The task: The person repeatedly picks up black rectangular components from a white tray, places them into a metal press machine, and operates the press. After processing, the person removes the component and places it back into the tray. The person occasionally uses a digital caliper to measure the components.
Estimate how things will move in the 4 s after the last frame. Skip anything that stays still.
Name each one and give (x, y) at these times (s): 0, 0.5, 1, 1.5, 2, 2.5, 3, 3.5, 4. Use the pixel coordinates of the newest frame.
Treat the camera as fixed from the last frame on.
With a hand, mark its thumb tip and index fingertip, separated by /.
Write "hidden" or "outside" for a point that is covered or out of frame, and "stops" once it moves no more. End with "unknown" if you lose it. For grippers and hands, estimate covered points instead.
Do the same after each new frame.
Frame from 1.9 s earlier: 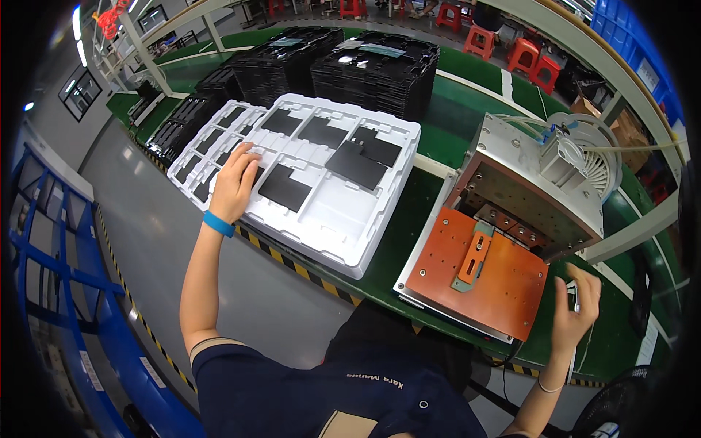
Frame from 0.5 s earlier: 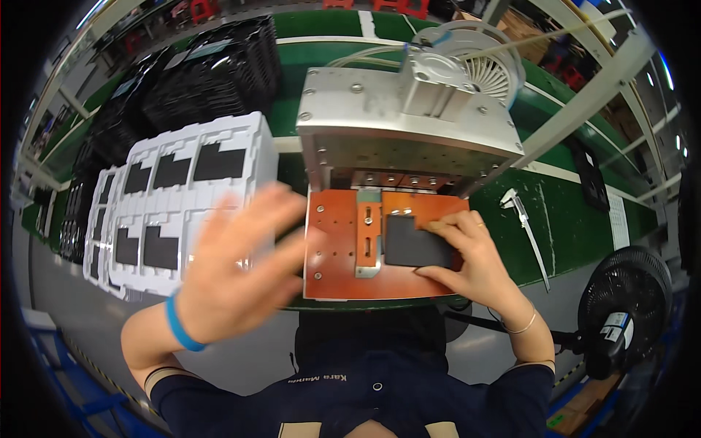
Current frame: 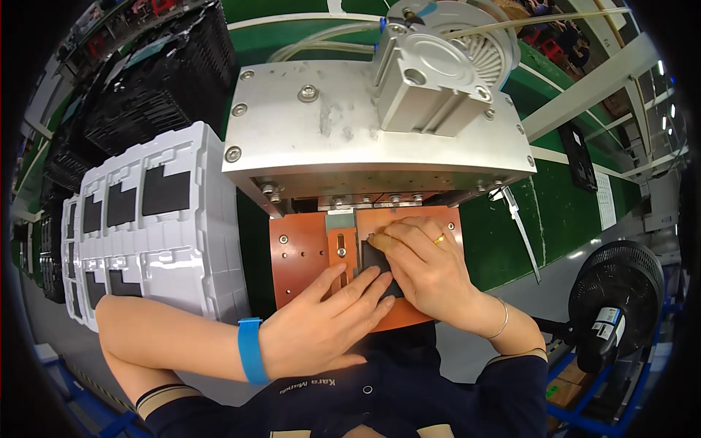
black L-shaped component: (379, 266) (377, 261) (383, 246) (386, 254) (389, 266) (389, 272) (388, 250) (432, 231) (393, 280)
left hand: (362, 359)/(386, 299) (363, 358)/(385, 297) (365, 340)/(376, 267) (364, 335)/(375, 269) (361, 335)/(374, 271) (359, 334)/(375, 273) (365, 330)/(381, 274) (355, 297)/(354, 290) (372, 321)/(369, 309)
right hand: (392, 263)/(378, 235) (392, 254)/(375, 230) (398, 276)/(400, 245) (396, 274)/(400, 243) (395, 278)/(402, 248) (396, 281)/(402, 249) (399, 272)/(401, 248) (446, 245)/(461, 227) (417, 314)/(429, 291)

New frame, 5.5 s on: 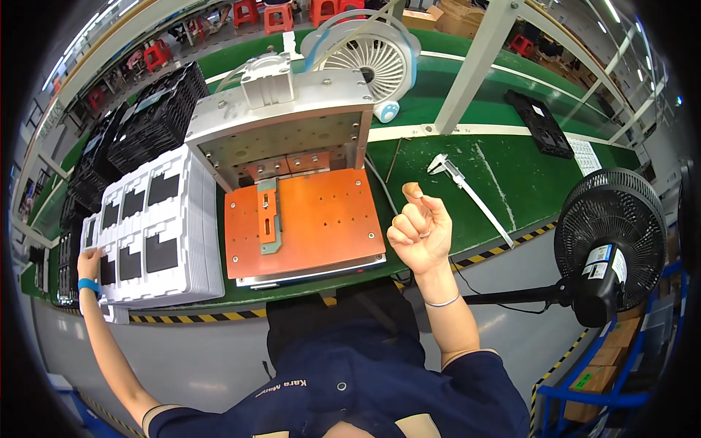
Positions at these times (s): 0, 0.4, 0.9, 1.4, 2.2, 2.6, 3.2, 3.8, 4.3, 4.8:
black L-shaped component: (161, 254) (161, 254) (158, 259) (155, 250) (111, 232) (110, 232) (117, 221) (108, 228) hidden hidden
white plastic tray: (140, 227) (136, 231) (132, 228) (125, 223) (97, 268) (97, 271) (104, 260) (94, 261) stops
left hand: (100, 249)/(100, 252) (93, 247)/(96, 255) (81, 230)/(90, 231) (74, 242)/(80, 237) (82, 313)/(88, 308) (96, 313)/(101, 314) (102, 304)/(102, 311) (76, 294)/(71, 298) (128, 193)/(125, 194) (119, 181)/(115, 196)
right hand: (425, 193)/(420, 194) (417, 196)/(413, 189) (407, 206)/(406, 182) (415, 220)/(410, 187) (416, 203)/(411, 176) (414, 195)/(410, 173) (416, 195)/(415, 173) (380, 211)/(373, 182) (175, 195)/(181, 170) (171, 193)/(168, 172)

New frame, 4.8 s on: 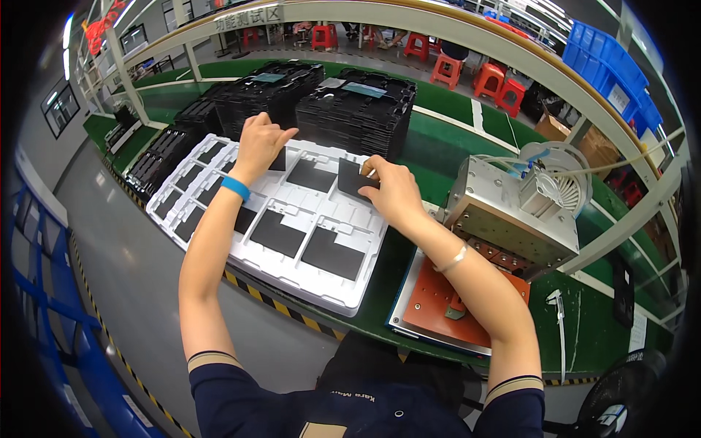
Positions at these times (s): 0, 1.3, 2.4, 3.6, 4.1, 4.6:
black L-shaped component: (356, 181) (474, 306) (478, 291) (485, 293) (463, 291) (270, 166)
black L-shaped component: (275, 159) (328, 201) stops
left hand: (298, 137)/(280, 145) (442, 350)/(461, 332) (449, 340)/(467, 312) (450, 333)/(475, 306) (445, 283)/(447, 275) (258, 156)/(252, 151)
right hand: (360, 195)/(369, 174) (483, 303)/(480, 283) (481, 312)/(490, 291) (484, 309)/(494, 291) (467, 301)/(480, 282) (329, 219)/(336, 195)

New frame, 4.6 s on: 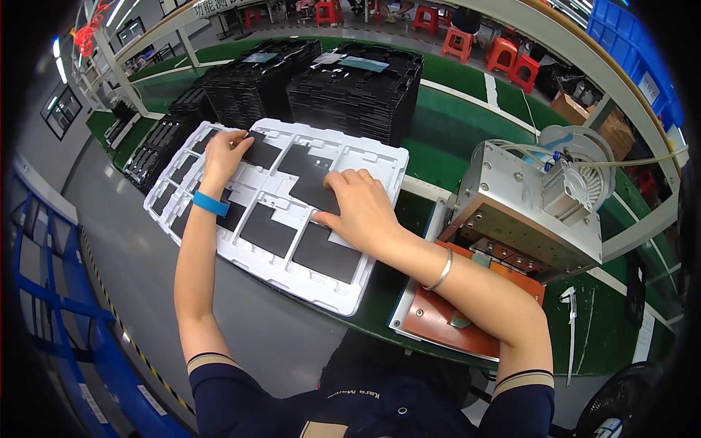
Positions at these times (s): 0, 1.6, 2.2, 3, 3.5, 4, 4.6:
black L-shaped component: (315, 188) (483, 304) (490, 307) (487, 293) (484, 296) (488, 293) (500, 312)
left hand: (249, 141)/(242, 135) (450, 326)/(469, 328) (442, 327)/(467, 328) (446, 328)/(473, 318) (449, 329)/(473, 316) (448, 322)/(472, 311) (476, 317)/(492, 279)
right hand: (322, 211)/(330, 184) (490, 303)/(490, 279) (492, 322)/(505, 295) (492, 319)/(504, 297) (492, 319)/(503, 299) (492, 315)/(503, 298) (500, 327)/(521, 317)

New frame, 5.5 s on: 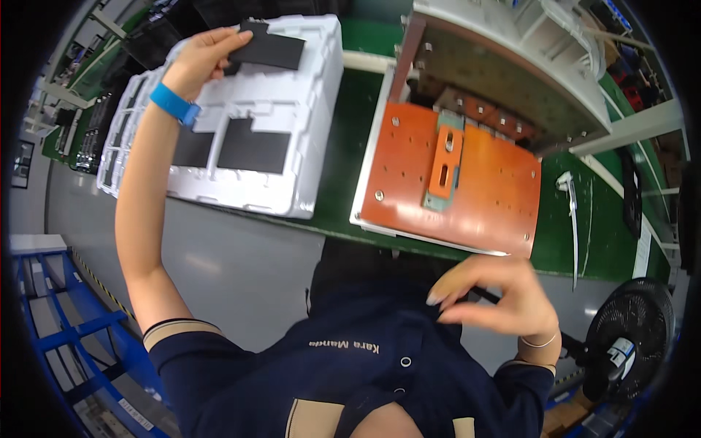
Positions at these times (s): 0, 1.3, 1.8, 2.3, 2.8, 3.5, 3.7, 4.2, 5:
black L-shaped component: (268, 47) (285, 55) stops
black L-shaped component: (227, 59) (227, 59) (227, 59) (227, 59) (227, 59) (212, 58) (220, 18) (500, 194) (481, 197)
black L-shaped component: (193, 148) (193, 148) (193, 148) (193, 148) (193, 148) (212, 149) (200, 131) (227, 114) (281, 85)
left hand: (247, 39)/(249, 40) (233, 42)/(232, 33) (213, 41)/(211, 36) (224, 54)/(223, 50) (187, 80)/(180, 82) (223, 119)/(205, 128) (212, 99)/(192, 112) (351, 61)/(322, 52) (428, 254)/(459, 214)
right hand: (447, 304)/(441, 288) (379, 255)/(383, 252) (425, 294)/(428, 294) (530, 155)/(530, 149) (440, 143)/(451, 126) (226, 62)/(234, 39) (243, 29)/(240, 4) (505, 201)/(510, 183) (483, 193)/(478, 163)

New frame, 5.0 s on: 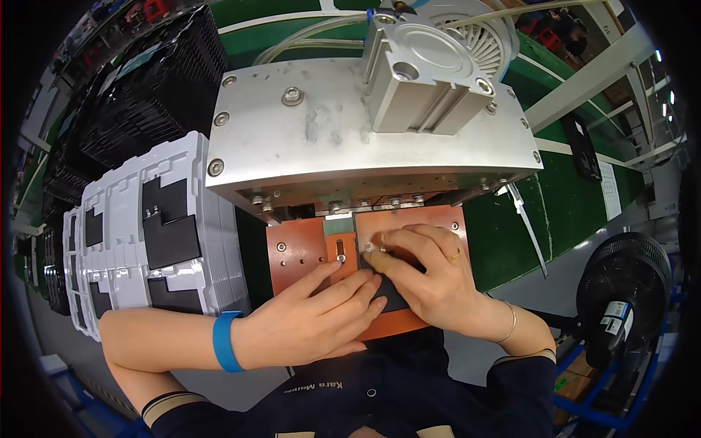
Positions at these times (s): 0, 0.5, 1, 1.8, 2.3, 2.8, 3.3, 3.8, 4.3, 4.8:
black L-shaped component: (389, 287) (390, 276) (385, 245) (385, 245) (420, 254) (397, 287) (120, 211) (130, 208) (119, 219) (119, 219)
black L-shaped component: (171, 241) (171, 241) (171, 241) (171, 241) (171, 241) (171, 241) (165, 244) (205, 270) (394, 280) (385, 280)
left hand: (359, 346)/(375, 303) (359, 364)/(375, 297) (363, 346)/(372, 272) (364, 339)/(373, 273) (356, 276)/(356, 257) (372, 294)/(370, 281) (103, 210)/(102, 200) (125, 223)/(123, 199) (342, 348)/(361, 305) (358, 347)/(379, 298)
right hand: (397, 271)/(379, 247) (408, 302)/(410, 273) (399, 275)/(404, 248) (400, 273)/(408, 251) (434, 262)/(446, 234) (418, 290)/(436, 267) (203, 277)/(177, 245) (254, 301)/(219, 271) (402, 283)/(397, 255) (395, 260)/(380, 237)

